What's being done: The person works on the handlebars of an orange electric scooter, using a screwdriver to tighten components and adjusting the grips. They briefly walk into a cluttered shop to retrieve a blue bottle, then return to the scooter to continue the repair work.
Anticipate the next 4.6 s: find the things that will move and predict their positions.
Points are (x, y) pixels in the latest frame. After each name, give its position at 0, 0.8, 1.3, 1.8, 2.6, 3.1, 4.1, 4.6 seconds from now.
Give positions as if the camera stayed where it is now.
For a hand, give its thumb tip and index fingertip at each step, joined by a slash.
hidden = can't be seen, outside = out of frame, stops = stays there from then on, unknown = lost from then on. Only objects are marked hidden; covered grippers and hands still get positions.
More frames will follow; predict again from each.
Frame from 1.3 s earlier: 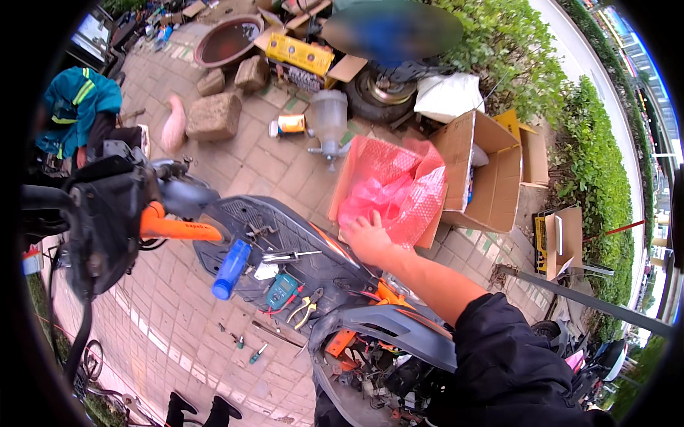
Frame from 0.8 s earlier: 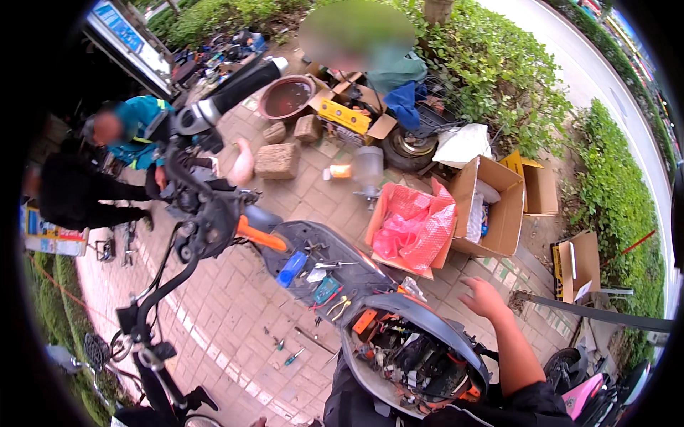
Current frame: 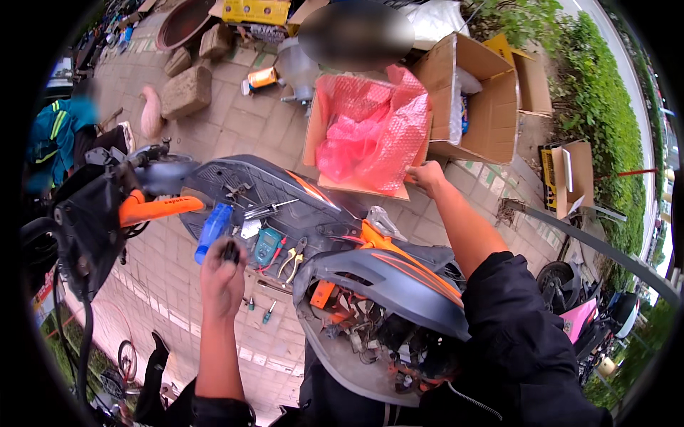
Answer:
cardboard box lined with pink bubble wrap: (367, 133) (383, 129) (383, 128) (375, 133) (359, 144) stops
small black part: (230, 253) (387, 157) (376, 157) (343, 165) (243, 297) (249, 315) (249, 406) (220, 405)
left hand: (230, 266)/(231, 237) (385, 172)/(388, 150) (375, 169)/(378, 148) (350, 184)/(345, 162) (253, 294)/(248, 289) (258, 313)/(255, 309) (253, 401)/(253, 395) (221, 403)/(222, 398)
right hand: (406, 168)/(409, 170) (399, 153)/(394, 153) (405, 152)/(401, 153) (409, 161)/(403, 163) (434, 220)/(427, 193) (422, 317)/(427, 289) (336, 406)/(333, 393) (252, 426)/(253, 410)

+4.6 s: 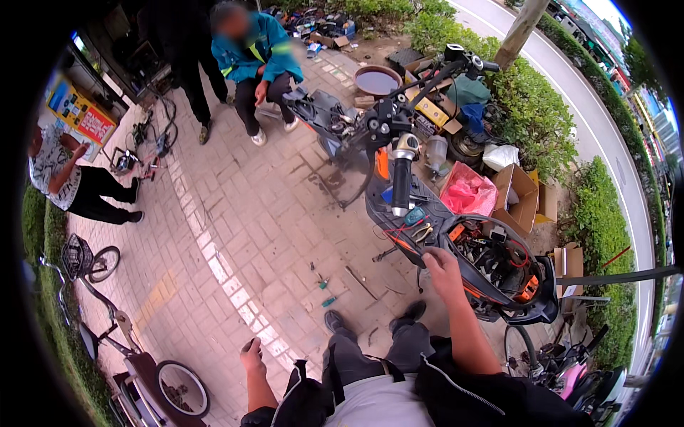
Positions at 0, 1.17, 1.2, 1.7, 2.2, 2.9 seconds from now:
left hand: (258, 340)/(256, 340) (272, 390)/(275, 393) (269, 389)/(273, 391) (259, 371)/(266, 375) (272, 371)/(272, 376) (333, 285)/(323, 282)
right hand: (426, 259)/(427, 252) (373, 174)/(354, 181) (383, 173)/(366, 178) (478, 101)/(486, 78) (459, 84)/(449, 62) (463, 80)/(461, 67)

